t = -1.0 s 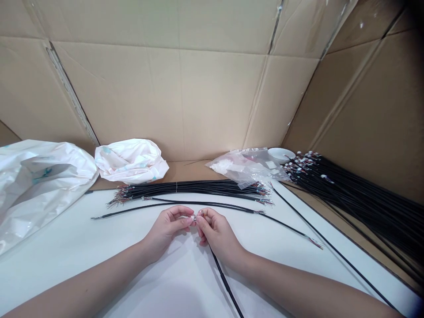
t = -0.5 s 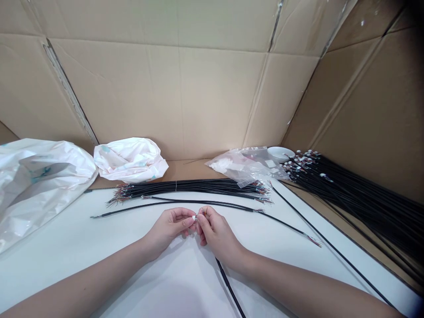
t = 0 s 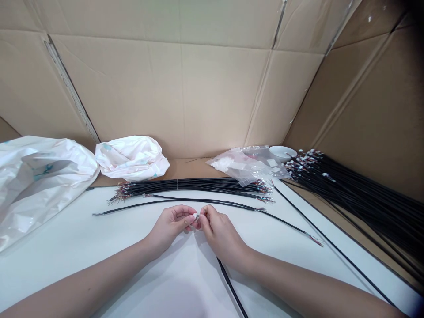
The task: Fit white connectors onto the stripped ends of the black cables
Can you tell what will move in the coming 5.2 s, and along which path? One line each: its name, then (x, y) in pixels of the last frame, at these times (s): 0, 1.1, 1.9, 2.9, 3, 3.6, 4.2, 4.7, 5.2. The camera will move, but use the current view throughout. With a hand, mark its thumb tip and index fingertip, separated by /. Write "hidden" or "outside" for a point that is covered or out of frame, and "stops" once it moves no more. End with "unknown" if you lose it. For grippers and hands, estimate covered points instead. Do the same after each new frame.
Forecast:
black cable with stripped wire ends: (224, 272) (222, 273) (222, 274) (220, 271) (219, 270) (222, 265) (217, 269) stops
left hand: (197, 216)/(198, 217) (197, 215)/(196, 215) (198, 220)/(197, 220) (197, 220)/(196, 210) (195, 222)/(193, 206) unknown
right hand: (201, 216)/(200, 222) (203, 216)/(200, 222) (203, 218)/(200, 223) (202, 216)/(200, 223) (201, 215)/(200, 222) (201, 206)/(201, 208) (195, 218)/(201, 210) (198, 212)/(201, 208) (198, 212)/(201, 207)

